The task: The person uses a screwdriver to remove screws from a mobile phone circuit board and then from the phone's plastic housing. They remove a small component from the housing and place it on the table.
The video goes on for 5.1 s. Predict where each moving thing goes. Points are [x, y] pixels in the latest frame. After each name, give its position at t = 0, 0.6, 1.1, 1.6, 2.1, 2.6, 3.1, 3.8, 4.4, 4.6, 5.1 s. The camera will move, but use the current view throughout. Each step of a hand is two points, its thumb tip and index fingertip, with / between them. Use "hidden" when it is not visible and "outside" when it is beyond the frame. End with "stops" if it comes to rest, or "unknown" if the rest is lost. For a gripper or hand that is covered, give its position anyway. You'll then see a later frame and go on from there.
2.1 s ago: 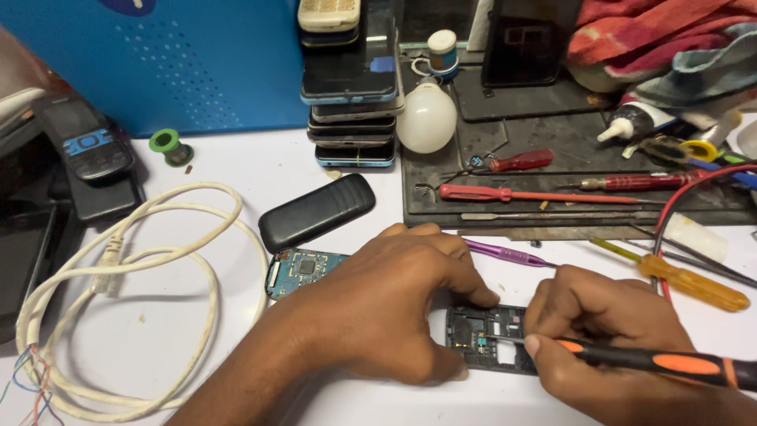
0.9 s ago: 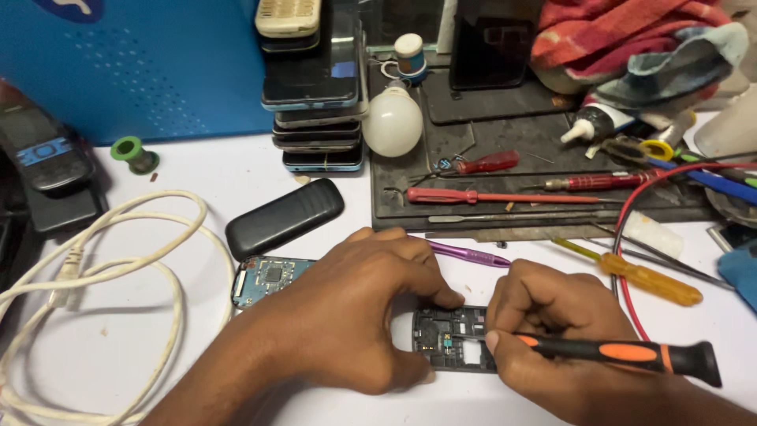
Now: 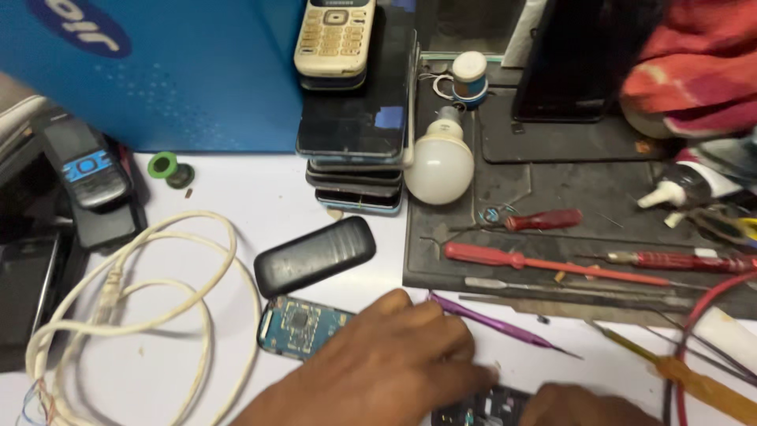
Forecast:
black and orange screwdriver: outside [633, 399] outside [607, 408] outside outside outside [646, 374] [655, 380] [710, 361] [677, 385]
left hand: [452, 406]/[480, 380] [440, 406]/[480, 343] [433, 422]/[477, 355] [434, 415]/[477, 351] outside/[485, 368] [457, 398]/[489, 370] [455, 422]/[483, 375] [454, 393]/[470, 336] [451, 398]/[466, 332] [454, 412]/[474, 333] outside/[482, 334]
right hand: [519, 420]/[530, 416] [528, 367]/[546, 367] [512, 394]/[529, 392] [514, 378]/[528, 375] [516, 401]/[532, 403] [528, 411]/[541, 417] [515, 401]/[544, 395] [552, 344]/[559, 345] [547, 353]/[541, 332] [599, 325]/[585, 311] [569, 354]/[573, 328]

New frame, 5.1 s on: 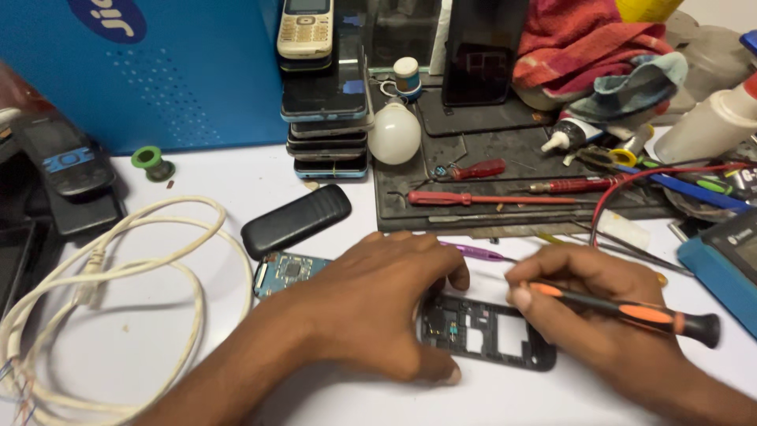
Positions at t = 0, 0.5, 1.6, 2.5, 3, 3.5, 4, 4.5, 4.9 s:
black and orange screwdriver: [609, 308] [608, 367] [615, 342] [619, 357] [580, 397] [579, 383] [611, 362] [502, 349] [523, 271]
black plastic phone housing: [487, 333] [487, 333] [480, 330] [479, 314] [479, 319] [480, 320] [477, 322] [443, 322] [478, 329]
small teal component: [453, 328] [453, 328] [453, 328] [453, 328] [453, 328] [453, 328] [453, 328] [466, 293] [474, 271]
left hand: [440, 373]/[451, 288] [434, 370]/[455, 310] [440, 378]/[448, 311] [460, 387]/[456, 311] [451, 373]/[434, 328] [448, 375]/[436, 325] [451, 381]/[450, 282] [459, 364]/[436, 307] [451, 364]/[441, 296]
right hand: [526, 307]/[524, 285] [519, 361]/[533, 354] [539, 336]/[545, 323] [527, 361]/[534, 348] [542, 398]/[524, 360] [547, 389]/[528, 344] [550, 318]/[548, 319] [507, 360]/[486, 333] [511, 293]/[506, 280]

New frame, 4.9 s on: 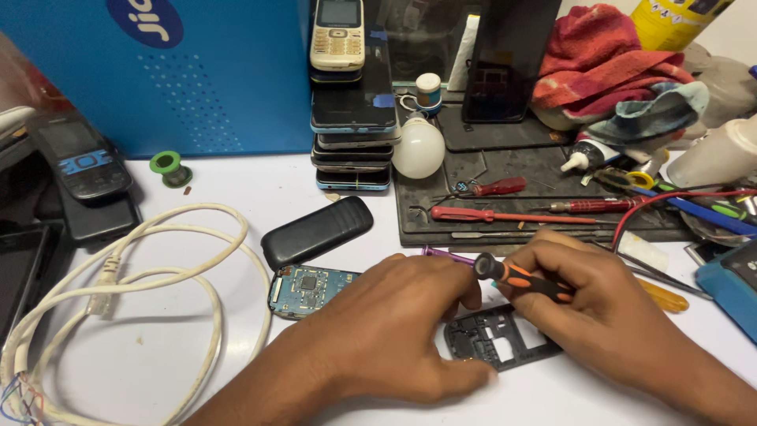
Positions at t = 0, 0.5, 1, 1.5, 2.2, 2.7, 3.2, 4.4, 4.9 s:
black and orange screwdriver: [538, 285] [548, 277] [524, 270] [519, 256] [536, 254] [542, 257] [539, 279] [559, 240] [553, 239]
small teal component: [494, 284] [507, 283] [495, 275] [440, 295] [436, 300] [454, 273] [471, 282] [487, 292] [479, 275]
left hand: [477, 377]/[465, 308] [459, 340]/[452, 334] [447, 278]/[441, 275] [439, 249]/[438, 241] [435, 314]/[418, 292] [448, 288]/[436, 285] [464, 293]/[467, 277] [478, 301]/[475, 291] [462, 259]/[461, 259]
right hand: [526, 307]/[520, 293] [517, 285]/[525, 290] [496, 285]/[501, 267] [482, 267]/[474, 252] [494, 265]/[485, 257] [503, 269]/[493, 263] [495, 291]/[492, 282] [518, 237]/[514, 255] [513, 238]/[510, 245]

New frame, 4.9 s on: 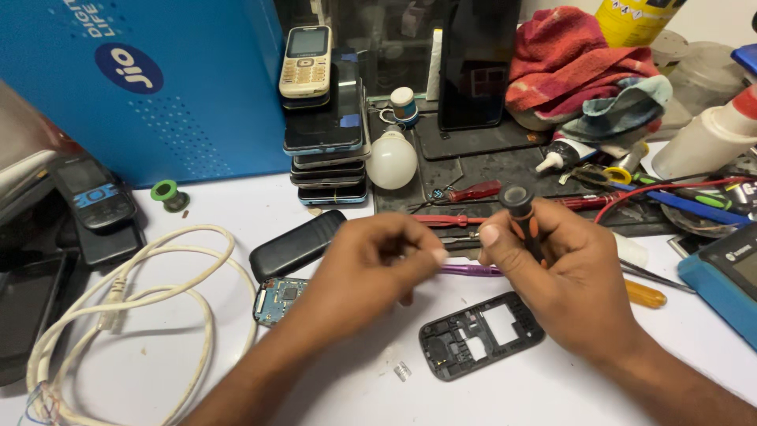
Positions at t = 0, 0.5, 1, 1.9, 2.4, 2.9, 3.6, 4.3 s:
black and orange screwdriver: [529, 234] [527, 270] [542, 260] [541, 248] [539, 245] [526, 256] [518, 250] [519, 259]
small teal component: [458, 272] [445, 254] [453, 256] [468, 265] stops
left hand: [441, 257]/[443, 258] [429, 248]/[444, 247] [438, 251]/[452, 249] [451, 258]/[469, 253] [457, 269]/[471, 260] [446, 259]/[463, 263] [450, 266]/[464, 254] [451, 267]/[468, 254]
right hand: [489, 235]/[490, 242] [485, 269]/[479, 261] [495, 261]/[489, 256] [500, 259]/[492, 253] [499, 254]/[492, 250] [489, 274]/[482, 259] [488, 269]/[483, 266] [492, 280]/[480, 261]

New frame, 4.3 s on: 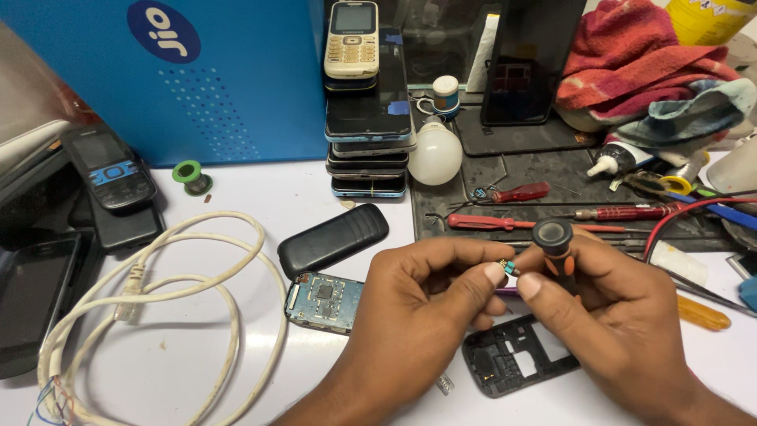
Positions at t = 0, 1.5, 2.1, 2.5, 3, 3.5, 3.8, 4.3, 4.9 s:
black and orange screwdriver: [562, 266] [562, 263] [551, 269] [527, 295] [646, 256] [553, 282] [545, 284] [543, 273] [556, 263]
small teal component: [509, 269] [510, 277] [500, 283] [496, 288] [490, 294] [484, 301] stops
small black oval speaker: [483, 363] [483, 363] [483, 363] [483, 363] [483, 363] [483, 363] [483, 363] [495, 362] [490, 344]
left hand: [494, 271]/[510, 258] [498, 286]/[516, 260] [477, 264]/[479, 254] [446, 265]/[442, 246] [496, 403]/[463, 314] [490, 418]/[459, 328] [490, 411]/[457, 340] [493, 399]/[464, 330] [500, 370]/[469, 333]
right hand: [530, 286]/[518, 266] [540, 290]/[531, 281] [526, 294]/[519, 283] [505, 312]/[506, 299] [628, 244]/[568, 255] [521, 284]/[506, 312] [512, 291]/[500, 324] [521, 265]/[504, 312] [541, 240]/[512, 282]

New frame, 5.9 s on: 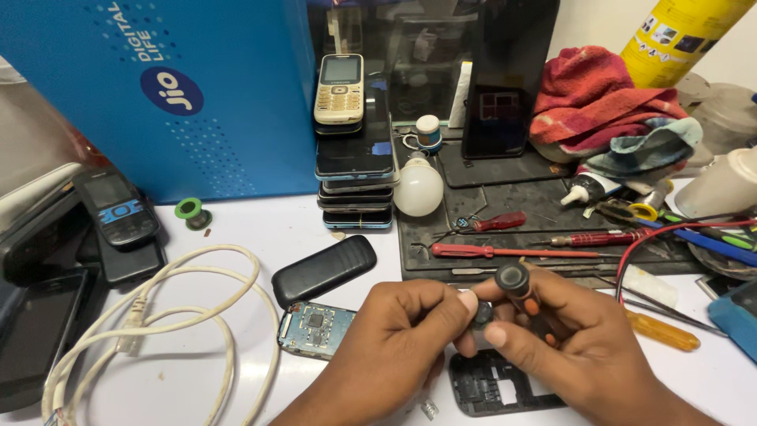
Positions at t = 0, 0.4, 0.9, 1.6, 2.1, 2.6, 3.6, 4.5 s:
black and orange screwdriver: [530, 310] [528, 312] [542, 275] [553, 370] [554, 386] stops
small black oval speaker: [481, 314] [488, 316] [466, 315] hidden hidden hidden [432, 260] [432, 269]
blue-handled brush: [707, 243] [707, 243] [707, 243] [707, 243] [656, 220] [617, 203] [533, 237] [458, 280]
red and black test leads: [620, 275] [620, 275] [620, 275] [623, 270] [624, 311] stops
left hand: [466, 301]/[467, 346] [473, 308]/[467, 310] [420, 266]/[417, 256] [466, 310]/[459, 301] [434, 266]/[428, 268] [431, 250]/[445, 255] [423, 259]/[438, 239] [424, 277]/[428, 261]
right hand: [500, 339]/[490, 300] [493, 338]/[488, 295] [511, 281]/[515, 280] [547, 379]/[516, 358] [608, 227]/[609, 207] [616, 221]/[620, 201] [513, 253]/[504, 217] [493, 310]/[466, 277]

